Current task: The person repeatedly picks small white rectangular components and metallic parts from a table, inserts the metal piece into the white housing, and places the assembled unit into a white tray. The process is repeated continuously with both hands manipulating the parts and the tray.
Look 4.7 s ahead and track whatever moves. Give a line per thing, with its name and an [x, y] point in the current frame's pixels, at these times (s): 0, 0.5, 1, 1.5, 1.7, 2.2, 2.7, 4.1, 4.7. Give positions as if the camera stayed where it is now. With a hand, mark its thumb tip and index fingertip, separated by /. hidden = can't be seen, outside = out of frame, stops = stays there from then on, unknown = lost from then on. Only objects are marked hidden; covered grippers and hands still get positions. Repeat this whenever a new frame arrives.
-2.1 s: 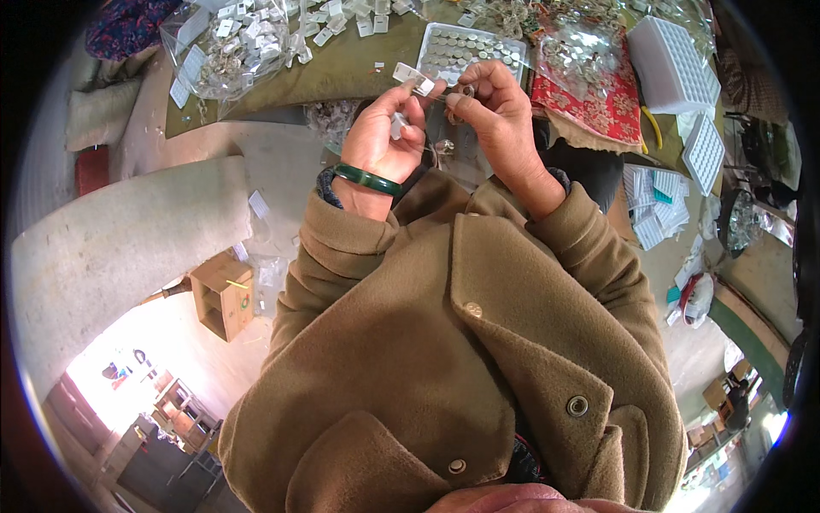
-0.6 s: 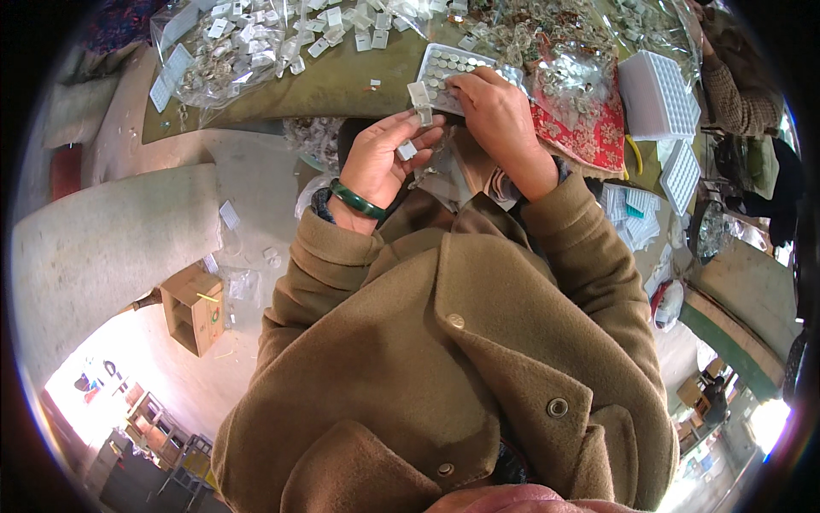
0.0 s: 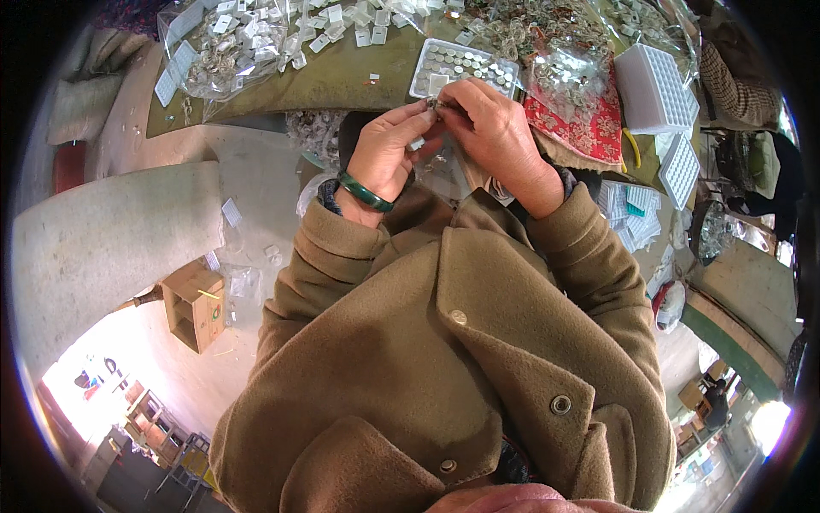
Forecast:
white hinged plastic battery housing: [436, 92] [404, 96] [404, 94] [421, 93] [432, 95] [446, 103] [450, 97] [492, 154] [523, 148]
coiled LED wire light string: [426, 144] [423, 135] [421, 139] [431, 154] [442, 152] [444, 157] [446, 162] [495, 187] [500, 178]
left hand: [425, 114]/[436, 106] [397, 105]/[408, 103] [400, 105]/[411, 104] [418, 111]/[430, 103] [430, 113]/[441, 106] [443, 120]/[448, 106] [441, 111]/[455, 108] [485, 146]/[493, 156] [525, 149]/[532, 155]
right hand: [447, 110]/[449, 98] [449, 87]/[443, 79] [447, 89]/[444, 79] [474, 86]/[467, 74] [462, 94]/[460, 80] [461, 112]/[462, 105] [455, 99]/[445, 100] [500, 170]/[499, 142] [577, 126]/[580, 126]

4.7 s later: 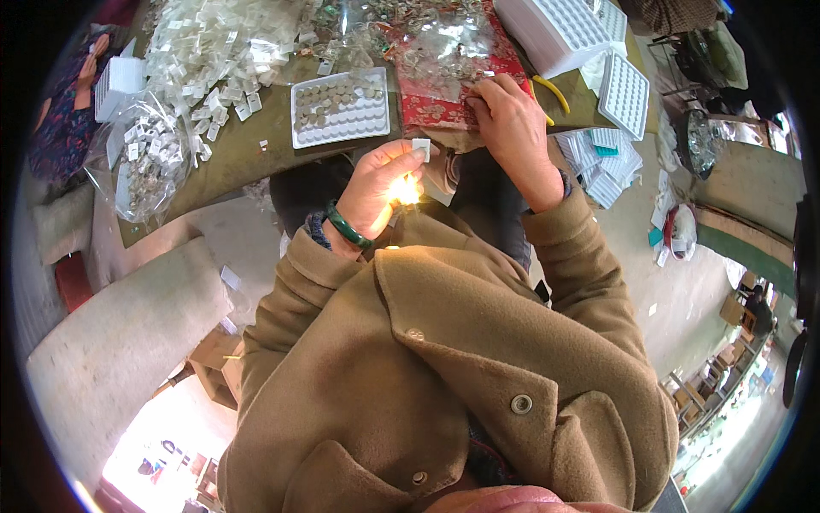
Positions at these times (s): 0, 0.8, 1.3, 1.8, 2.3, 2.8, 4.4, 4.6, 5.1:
white hinged plastic battery housing: [420, 150] [407, 131] [394, 133] [389, 144] [313, 111] hidden hidden hidden hidden
coiled LED wire light string: [406, 191] [397, 183] [390, 183] [384, 197] [322, 170] hidden hidden hidden hidden
coiled LED wire light string with green circuit board: hidden hidden hidden hidden hidden hidden [428, 163] [400, 167] [381, 163]
left hand: [419, 151]/[434, 152] [387, 132]/[411, 129] [381, 133]/[401, 134] [374, 139]/[388, 141] [303, 104]/[329, 98] [116, 145]/[103, 138] [414, 158]/[423, 154] [389, 131]/[414, 132] [381, 146]/[391, 147]
right hand: [477, 99]/[480, 97] [449, 104]/[439, 101] [409, 130]/[401, 125] [402, 143]/[399, 134] [473, 51]/[479, 43] [487, 46]/[485, 30] [421, 111]/[409, 93] [405, 123]/[393, 106] [394, 132]/[387, 118]

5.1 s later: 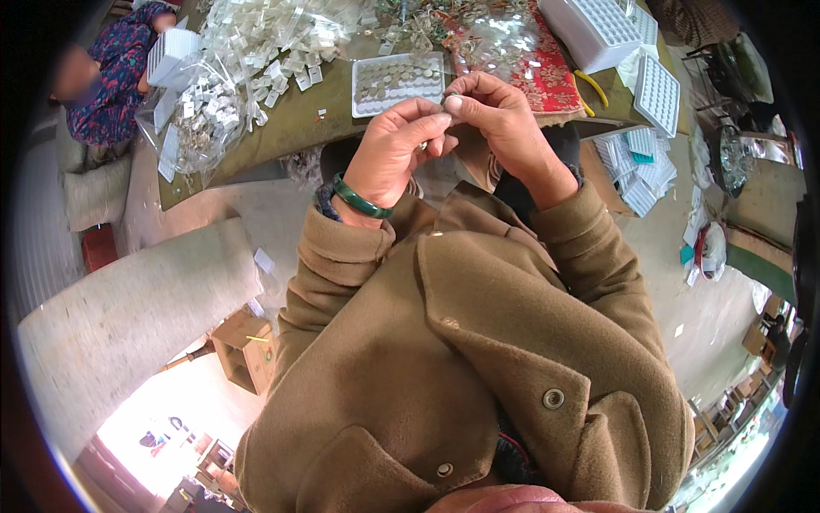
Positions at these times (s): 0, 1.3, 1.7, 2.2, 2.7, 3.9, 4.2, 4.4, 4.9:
coiled LED wire light string with green circuit board: [438, 131] [435, 97] [436, 119] [434, 122] [432, 134] [443, 142] [440, 148] [443, 146] [424, 146]
white hinged plastic battery housing: hidden hidden hidden hidden hidden [394, 117] [389, 114] [400, 104] [389, 93]
left hand: [440, 114]/[448, 116] [420, 109]/[424, 104] [314, 71]/[288, 49] [319, 59]/[313, 46] [304, 83]/[302, 74] [397, 117]/[398, 100] [400, 122]/[397, 102] [401, 120]/[404, 109] [394, 118]/[387, 98]
right hand: [452, 103]/[446, 92] [444, 87]/[446, 80] [443, 94]/[445, 92] [440, 99]/[442, 98] [436, 104]/[439, 102] [428, 104]/[428, 103] [421, 114]/[421, 116] [425, 111]/[424, 115] [410, 118]/[410, 118]

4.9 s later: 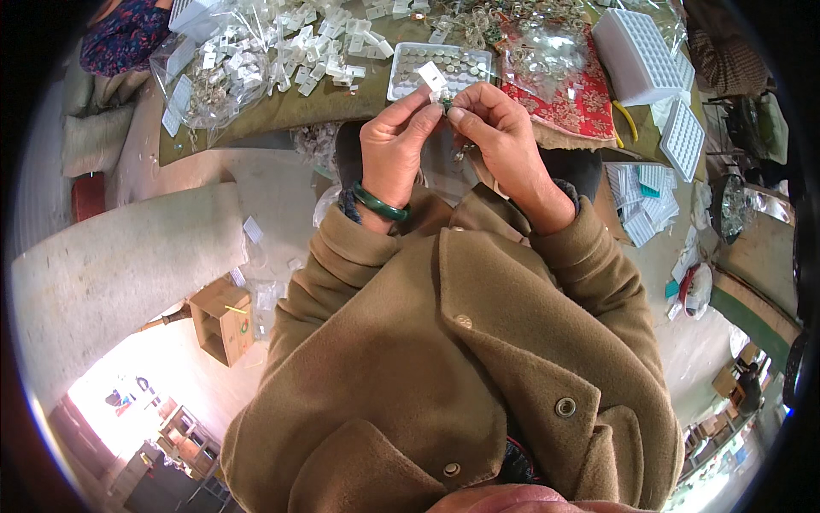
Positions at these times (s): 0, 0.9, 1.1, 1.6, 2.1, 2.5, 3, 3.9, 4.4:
coiled LED wire light string with green circuit board: [461, 145] [463, 114] [462, 117] [442, 129] [459, 145] [465, 139] [455, 135] [437, 137] [444, 137]
white hinged plastic battery housing: [434, 82] [416, 100] [417, 102] [411, 102] [433, 120] [437, 108] [424, 104] [418, 104] [415, 100]
left hand: [434, 110]/[429, 87] [409, 107]/[423, 104] [404, 106]/[421, 95] [397, 109]/[417, 105] [434, 132]/[445, 124] [430, 124]/[442, 117] [422, 119]/[430, 113] [416, 120]/[425, 110] [410, 112]/[421, 114]
right hand: [453, 113]/[453, 113] [452, 119]/[455, 105] [449, 117]/[458, 109] [458, 117]/[462, 105] [469, 68]/[470, 67] [460, 78]/[458, 74] [457, 79]/[450, 69] [435, 118]/[431, 114] [440, 79]/[441, 73]

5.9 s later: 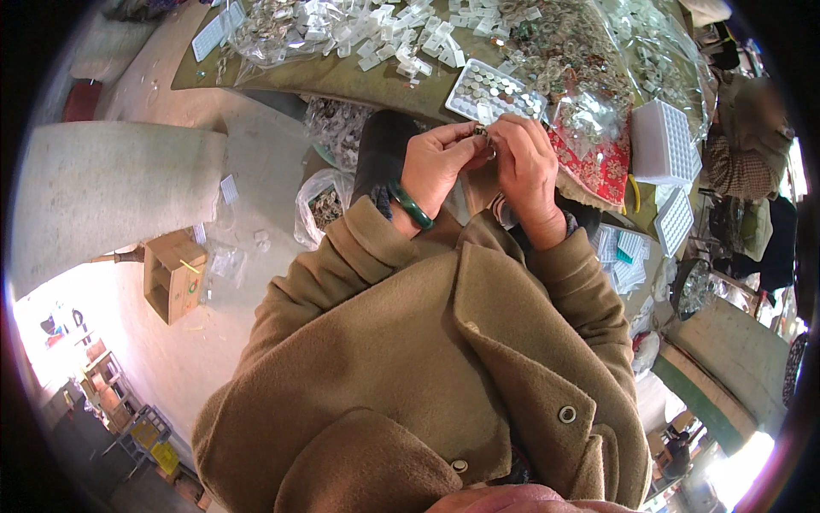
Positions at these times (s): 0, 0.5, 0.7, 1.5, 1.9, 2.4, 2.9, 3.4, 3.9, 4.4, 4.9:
coiled LED wire light string with green circuit board: [491, 151] [491, 153] [492, 154] hidden hidden [508, 170] [508, 177] [515, 202] [514, 215] [508, 215] [506, 211]
white hinged plastic battery housing: [484, 121] [479, 116] [477, 116] [490, 114] [500, 126] [502, 137] [509, 151] [525, 179] stops
left hand: [477, 136]/[486, 130] [471, 131]/[479, 124] [470, 128]/[479, 123] [478, 132]/[484, 124] [480, 132]/[495, 132] [480, 135]/[491, 139] [492, 137]/[506, 151] [525, 176]/[531, 184] [533, 175]/[537, 187] stops
right hand: [502, 136]/[497, 127] [496, 142]/[489, 132] [502, 130]/[503, 123] [492, 122]/[500, 109] [507, 122]/[485, 126] [510, 132]/[492, 128] [516, 165]/[519, 138] [539, 196]/[542, 172] [596, 158]/[603, 155] [604, 164]/[607, 160] [615, 164]/[613, 164]

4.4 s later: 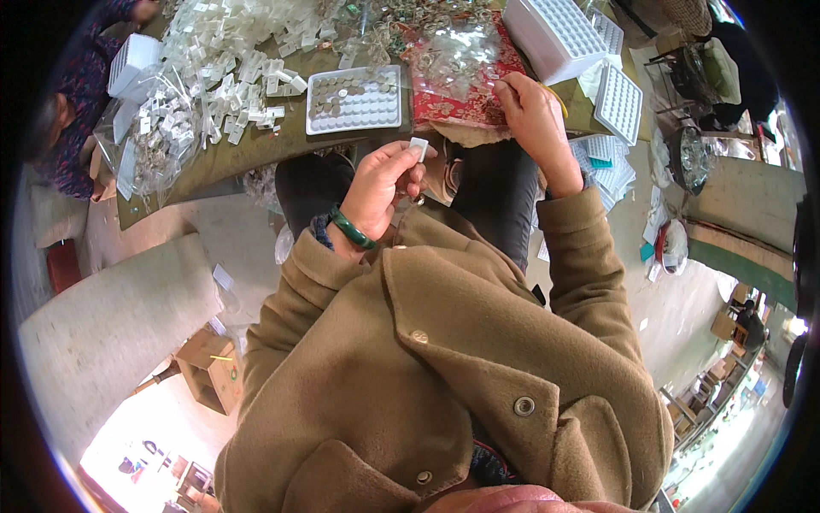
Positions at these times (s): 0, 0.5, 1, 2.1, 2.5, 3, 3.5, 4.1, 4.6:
coiled LED wire light string with green circuit board: [416, 198] [413, 195] [415, 192] [406, 179] [406, 182] [400, 190] hidden hidden hidden
white hinged plastic battery housing: [418, 150] [420, 150] [424, 149] [399, 140] [401, 144] hidden hidden hidden hidden
coiled LED wire light string with green circuit board: hidden hidden hidden hidden hidden [457, 69] [421, 87] [395, 148] [387, 165]
left hand: [415, 149]/[431, 154] [418, 150]/[435, 155] [414, 144]/[436, 150] [387, 132]/[400, 145] [390, 135]/[402, 147] [393, 133]/[409, 143] [389, 115]/[397, 95] [376, 130]/[384, 133] [374, 143]/[379, 142]
right hand: [498, 89]/[503, 83] [511, 83]/[514, 83] [507, 88]/[512, 80] [415, 136]/[411, 131] [417, 144]/[415, 134] [460, 74]/[459, 59] [442, 88]/[438, 75] [400, 114]/[390, 101] [404, 123]/[397, 105]

